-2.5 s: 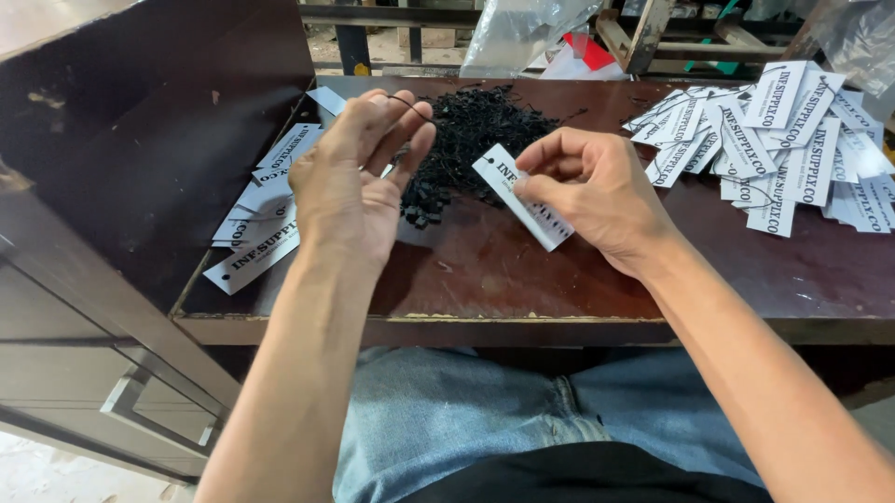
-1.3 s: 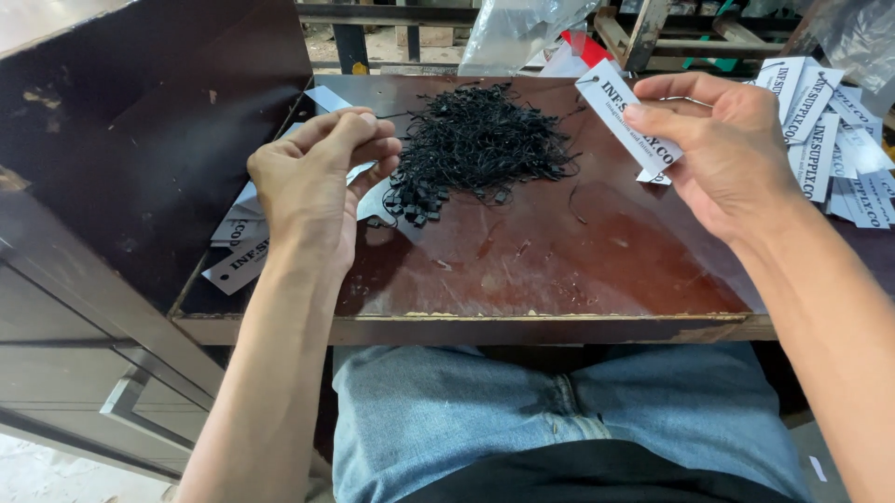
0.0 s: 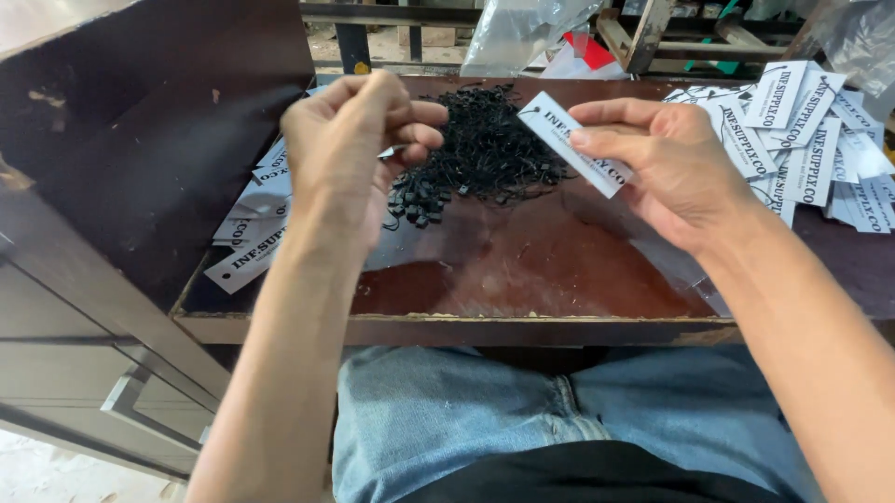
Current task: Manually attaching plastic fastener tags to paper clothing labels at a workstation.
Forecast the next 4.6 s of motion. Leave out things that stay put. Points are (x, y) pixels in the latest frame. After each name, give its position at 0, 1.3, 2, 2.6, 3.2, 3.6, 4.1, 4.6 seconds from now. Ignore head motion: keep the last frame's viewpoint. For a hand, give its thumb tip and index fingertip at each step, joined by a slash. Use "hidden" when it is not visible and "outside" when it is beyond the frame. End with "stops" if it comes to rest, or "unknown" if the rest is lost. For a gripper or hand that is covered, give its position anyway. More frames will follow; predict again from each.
white INF.SUPPLY.CO paper label: (575, 144) (789, 59) (818, 93) stops
white INF.SUPPLY.CO paper label: hidden hidden hidden hidden hidden hidden (295, 172) (414, 180)
black string fastener: (573, 208) (573, 208) (573, 208) (576, 212) (550, 161) (536, 169) (535, 170) (531, 176)
left hand: (405, 102)/(410, 102) (388, 136)/(388, 127) (382, 138)/(391, 134) (291, 162)/(308, 153) (362, 163)/(345, 138) (325, 133)/(336, 139) (245, 158)/(295, 161) (408, 157)/(423, 170)
right hand: (570, 148)/(569, 118) (783, 85)/(805, 80) (670, 140)/(681, 146) (577, 212)/(585, 232) (548, 158)/(544, 141) (536, 177)/(530, 155) (541, 171)/(531, 163) (528, 179)/(528, 171)

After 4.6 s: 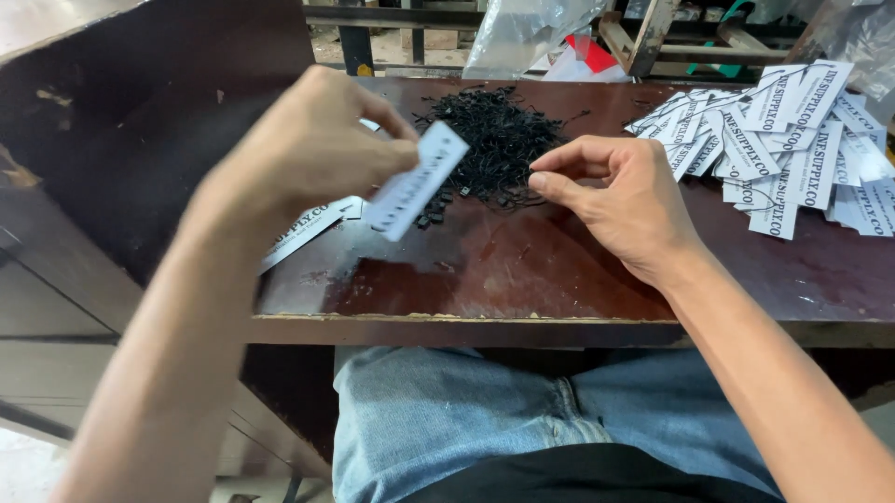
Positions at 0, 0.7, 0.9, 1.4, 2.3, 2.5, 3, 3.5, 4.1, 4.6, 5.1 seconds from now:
white INF.SUPPLY.CO paper label: (415, 180) (517, 190) (517, 196) (518, 195) (561, 210) (566, 206) (578, 219) (527, 170) (485, 147) (471, 148) (490, 161)
black string fastener: (531, 177) (552, 162) (552, 164) (548, 160) (549, 157) (548, 153) (548, 165) (525, 155) (516, 136) (530, 121) (483, 147)
left hand: (409, 158)/(424, 170) (503, 175)/(525, 157) (506, 180)/(529, 160) (504, 182)/(527, 167) (551, 186)/(553, 156) (556, 183)/(551, 161) (556, 169)/(548, 173) (493, 139)/(490, 135) (447, 117)/(444, 117) (433, 120)/(424, 120) (463, 136)/(455, 133)
right hand: (529, 181)/(528, 172) (537, 161)/(535, 162) (535, 164)/(532, 165) (553, 171)/(532, 162) (547, 160)/(542, 152) (545, 165)/(547, 148) (546, 160)/(540, 163) (556, 157)/(543, 154) (580, 140)/(578, 133) (650, 123)/(655, 117) (604, 200)/(598, 187)

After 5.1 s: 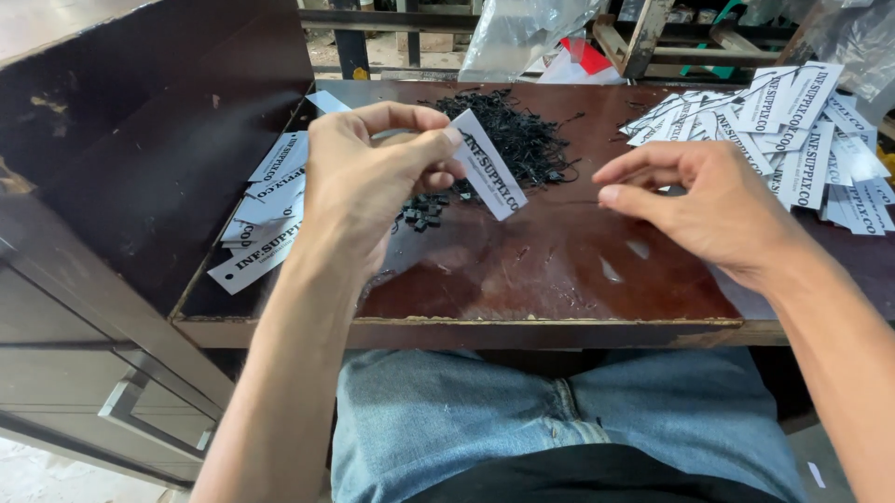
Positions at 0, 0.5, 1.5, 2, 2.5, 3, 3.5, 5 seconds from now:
white INF.SUPPLY.CO paper label: (487, 165) (535, 147) (802, 73) (761, 108) stops
black string fastener: (480, 151) (520, 140) hidden hidden hidden hidden hidden hidden
black string fastener: hidden hidden hidden hidden hidden hidden (449, 210) (561, 175)
left hand: (460, 139)/(452, 137) (492, 122)/(479, 103) (441, 154)/(453, 158) (432, 154)/(448, 158) (334, 159)/(341, 142) (309, 173)/(319, 153) (322, 173)/(315, 147) (362, 97)/(331, 62)
right hand: (601, 202)/(594, 190) (575, 195)/(563, 191) (807, 100)/(809, 106) (774, 100)/(813, 106) (534, 195)/(532, 191) (413, 226)/(414, 210) (445, 205)/(447, 208) (578, 151)/(578, 169)

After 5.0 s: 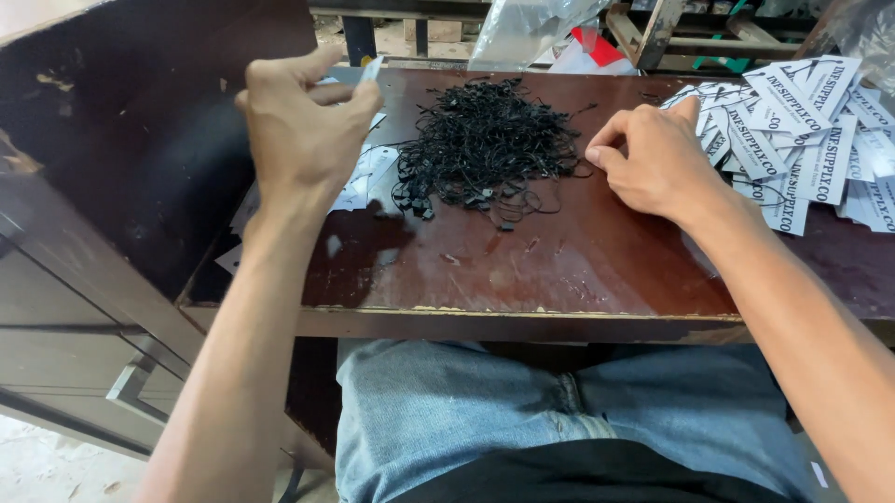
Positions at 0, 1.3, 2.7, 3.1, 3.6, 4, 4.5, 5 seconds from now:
white INF.SUPPLY.CO paper label: (364, 81) (504, 123) (515, 143) (514, 144) (510, 176) (507, 187) (498, 158) (489, 124)
black string fastener: (573, 168) (529, 130) (549, 141) (546, 138) (534, 134) (526, 139) (525, 114) (515, 98)
left hand: (373, 83)/(342, 47) (515, 125)/(518, 129) (536, 150)/(529, 129) (539, 149)/(526, 127) (540, 163)/(535, 137) (516, 142)/(524, 124) (488, 117)/(490, 106) (460, 96)/(459, 94)
right hand: (592, 143)/(591, 162) (522, 129)/(516, 115) (535, 139)/(556, 106) (549, 139)/(550, 111) (536, 137)/(531, 118) (524, 132)/(525, 118) (542, 116)/(545, 108) (559, 107)/(564, 101)

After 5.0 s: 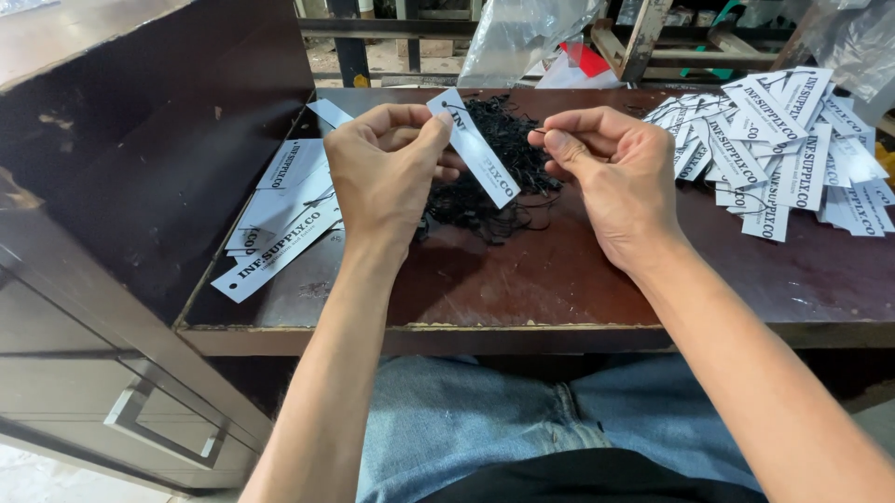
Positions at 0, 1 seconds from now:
white INF.SUPPLY.CO paper label: (473, 147) (445, 119)
left hand: (443, 122)/(443, 120) (407, 104)/(408, 114)
right hand: (540, 129)/(544, 122) (607, 138)/(606, 127)

